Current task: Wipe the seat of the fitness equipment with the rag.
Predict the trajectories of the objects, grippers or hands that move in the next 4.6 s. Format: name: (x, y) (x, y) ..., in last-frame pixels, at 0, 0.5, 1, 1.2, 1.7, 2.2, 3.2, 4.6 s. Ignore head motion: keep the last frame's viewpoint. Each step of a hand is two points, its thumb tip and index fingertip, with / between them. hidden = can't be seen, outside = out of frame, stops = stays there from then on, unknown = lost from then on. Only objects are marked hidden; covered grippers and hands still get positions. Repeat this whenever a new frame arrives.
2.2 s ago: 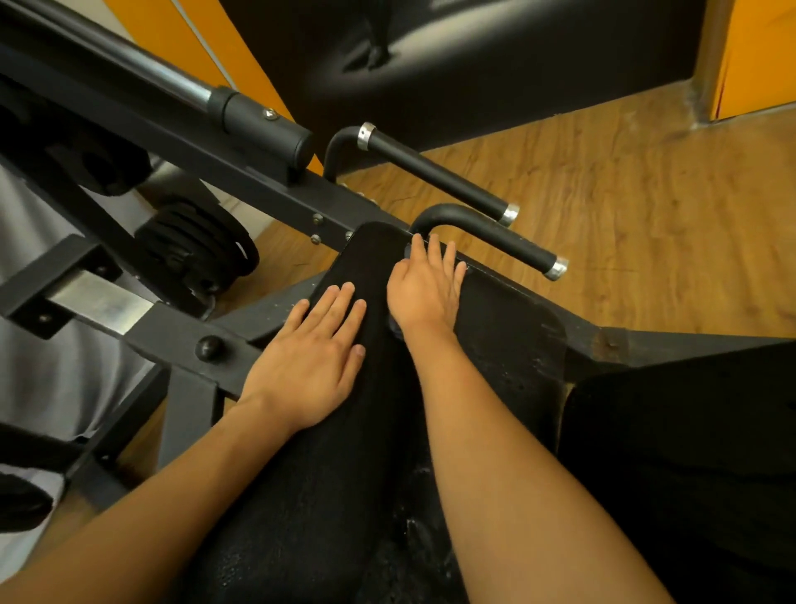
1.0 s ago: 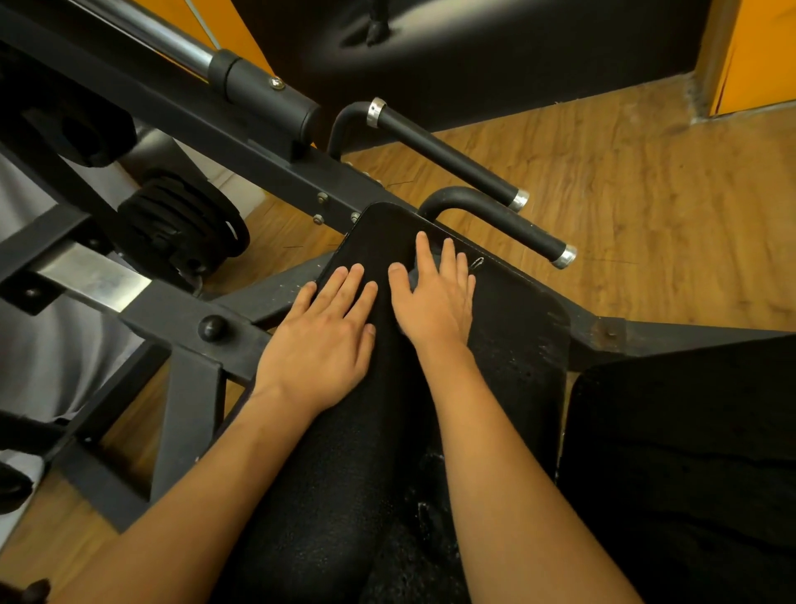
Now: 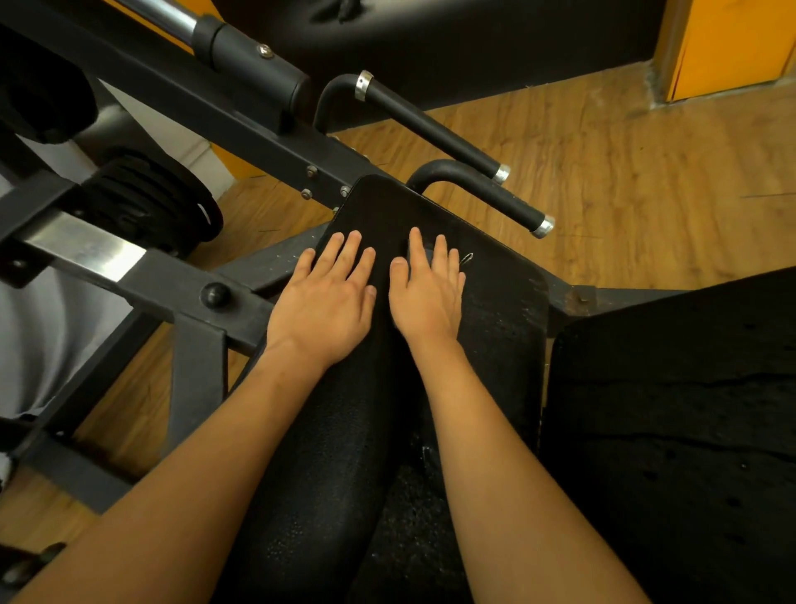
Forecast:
small dark rag: (430, 266) (431, 290) (430, 303) (428, 304) (416, 326) (415, 352) (398, 385) (379, 478)
left hand: (371, 282)/(368, 240) (373, 284)/(368, 242) (371, 285)/(366, 243) (370, 284)/(366, 243) (370, 283)/(366, 243) (369, 284)/(363, 245) (369, 284)/(366, 245) (370, 305)/(367, 254)
right hand: (404, 257)/(421, 228) (402, 284)/(418, 251) (397, 293)/(417, 260) (397, 294)/(415, 260) (384, 326)/(399, 286) (378, 349)/(398, 309) (356, 393)/(377, 344) (321, 500)/(358, 445)

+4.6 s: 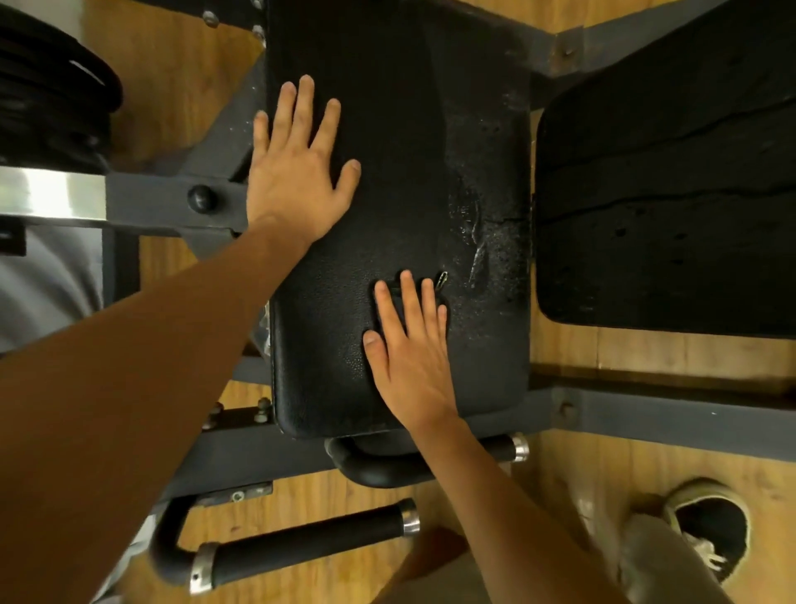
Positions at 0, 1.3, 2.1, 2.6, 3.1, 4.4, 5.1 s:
small dark rag: (410, 300) (429, 169) outside (423, 17) (431, 32) (435, 78) (430, 101)
right hand: (374, 328)/(386, 282) (401, 188)/(410, 150) outside (392, 28)/outside (404, 42)/(419, 5) (402, 83)/(421, 45) (402, 110)/(417, 72)

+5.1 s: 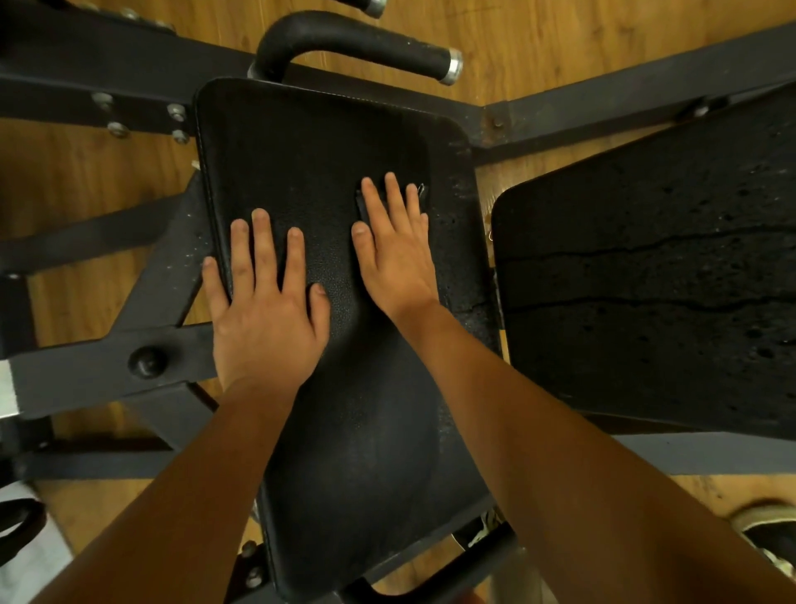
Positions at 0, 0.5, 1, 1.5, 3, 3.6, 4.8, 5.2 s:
small dark rag: (389, 209) (400, 239) (415, 298) (413, 312) (432, 408) (423, 364) (431, 403) (420, 264)
left hand: (309, 283)/(281, 225) (310, 283)/(282, 225) (309, 281)/(285, 226) (310, 282)/(283, 226) (313, 281)/(285, 226) (314, 282)/(287, 227) (341, 235)/(313, 168) (345, 226)/(316, 165)
right hand: (362, 223)/(371, 180) (375, 250)/(383, 210) (394, 310)/(404, 271) (389, 328)/(399, 288) (400, 439)/(415, 384) (396, 385)/(404, 339) (402, 426)/(406, 380) (396, 281)/(399, 238)

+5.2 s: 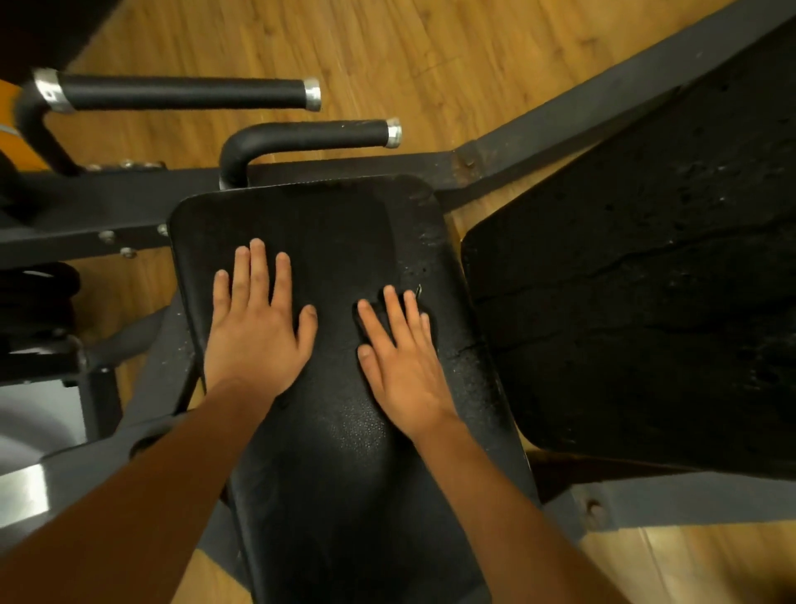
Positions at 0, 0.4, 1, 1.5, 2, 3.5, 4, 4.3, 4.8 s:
small dark rag: (389, 320) (373, 260) (357, 191) (360, 218) (367, 220) (384, 253) (395, 295) (396, 306) (401, 325)
right hand: (366, 342)/(366, 298) (349, 281)/(349, 239) (335, 203)/(336, 168) (341, 236)/(342, 200) (346, 239)/(351, 204) (358, 270)/(368, 234) (365, 314)/(376, 274) (369, 328)/(380, 288) (373, 348)/(385, 307)

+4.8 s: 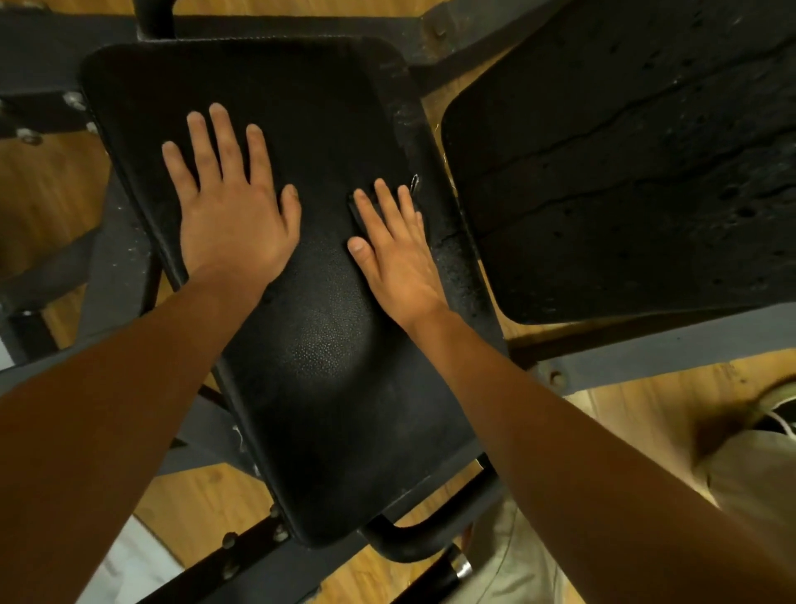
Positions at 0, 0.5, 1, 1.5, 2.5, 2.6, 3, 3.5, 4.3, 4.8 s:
small dark rag: (383, 212) (388, 231) (397, 254) (407, 278) (426, 349) (424, 342) (390, 187) (347, 59) (347, 65) (360, 124)
right hand: (355, 238)/(364, 194) (359, 258)/(371, 213) (370, 280)/(381, 237) (386, 305)/(389, 262) (404, 381)/(403, 333) (404, 370)/(402, 324) (366, 207)/(369, 165) (321, 74)/(324, 35) (324, 83)/(327, 43) (334, 153)/(340, 106)

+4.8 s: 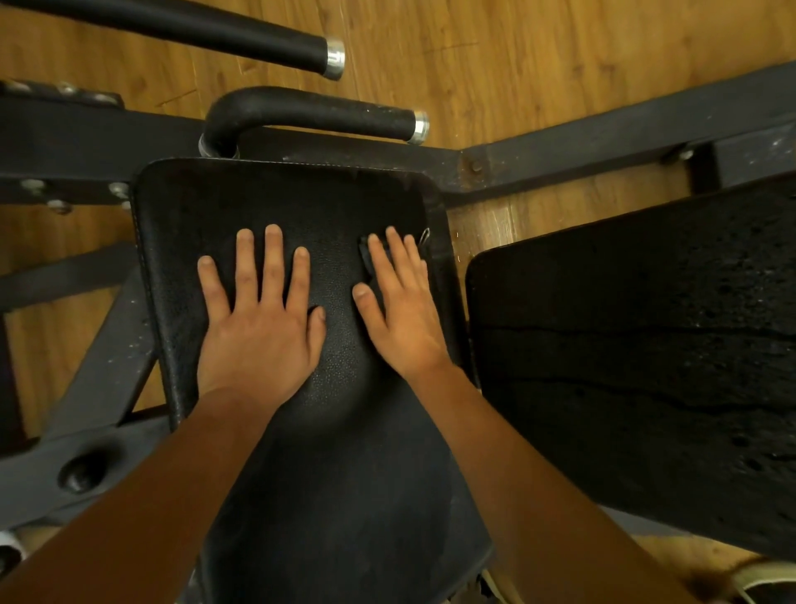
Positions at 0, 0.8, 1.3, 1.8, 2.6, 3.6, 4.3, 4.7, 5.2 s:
small dark rag: (392, 257) (394, 284) (397, 313) (398, 314) (415, 389) (426, 436) (431, 446) (440, 481) (424, 401)
right hand: (362, 280)/(376, 235) (365, 301)/(381, 260) (369, 334)/(385, 292) (372, 337)/(387, 295) (391, 414)/(407, 371) (402, 454)/(422, 412) (414, 465)/(430, 424) (416, 509)/(435, 460) (407, 418)/(416, 378)

